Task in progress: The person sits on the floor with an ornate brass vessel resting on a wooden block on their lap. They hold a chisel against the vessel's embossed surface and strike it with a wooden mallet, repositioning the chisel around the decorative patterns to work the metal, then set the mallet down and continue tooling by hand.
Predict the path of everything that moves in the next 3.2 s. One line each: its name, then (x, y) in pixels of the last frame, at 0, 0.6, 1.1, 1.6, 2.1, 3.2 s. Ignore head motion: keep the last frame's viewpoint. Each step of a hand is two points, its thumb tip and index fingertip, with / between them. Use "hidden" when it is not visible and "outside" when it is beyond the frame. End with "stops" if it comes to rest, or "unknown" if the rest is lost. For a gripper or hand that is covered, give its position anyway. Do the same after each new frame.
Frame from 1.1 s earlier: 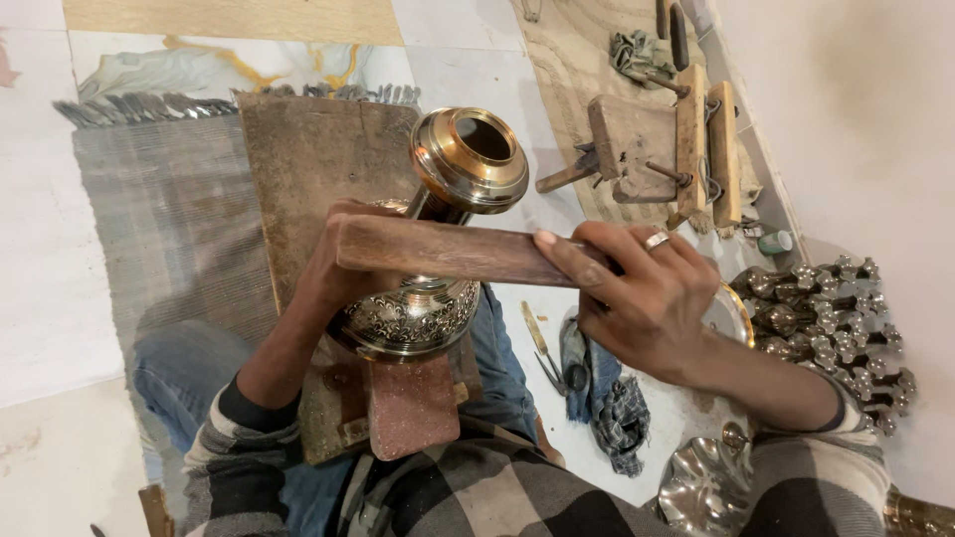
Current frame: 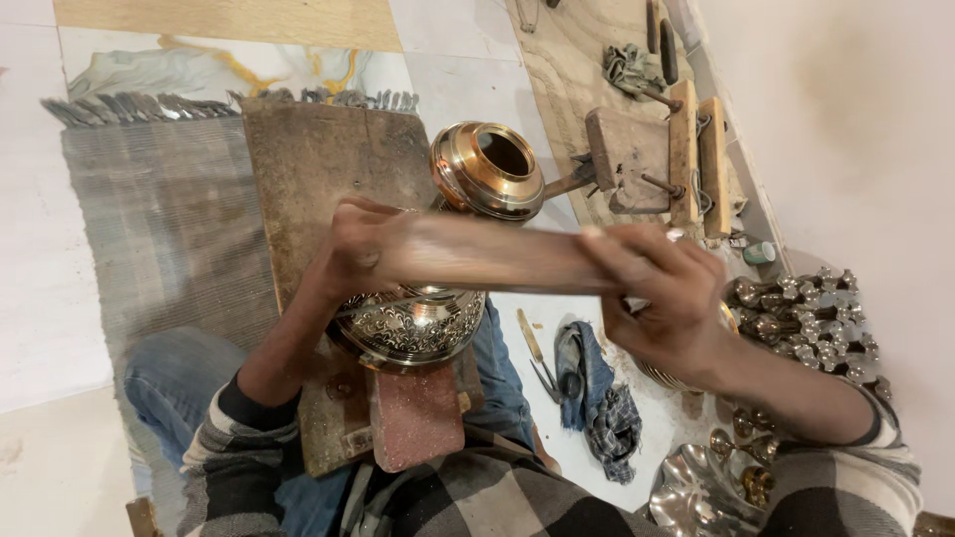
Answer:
wooden mallet stick: (515, 258) (573, 267) (516, 301) (518, 295) (518, 346) (569, 344)
small dark metal chisel: hidden (363, 178) (351, 175) (308, 291) (308, 235) (293, 408)
ornate brass vessel: (440, 246) (440, 246) (431, 255) (428, 311) stops
thin grey cord loop: (410, 300) (410, 300) (410, 300) (410, 300) (410, 300) (430, 412)
left hand: (452, 263)/(447, 229) (391, 170)/(387, 155) (374, 176)/(374, 136) (339, 302)/(315, 256) (330, 239)/(323, 199) (286, 389)/(312, 401)
right hand: (605, 264)/(590, 235) (584, 313)/(592, 244) (462, 330)/(468, 329) (483, 347)/(461, 296) (473, 390)/(478, 359) (538, 405)/(514, 351)

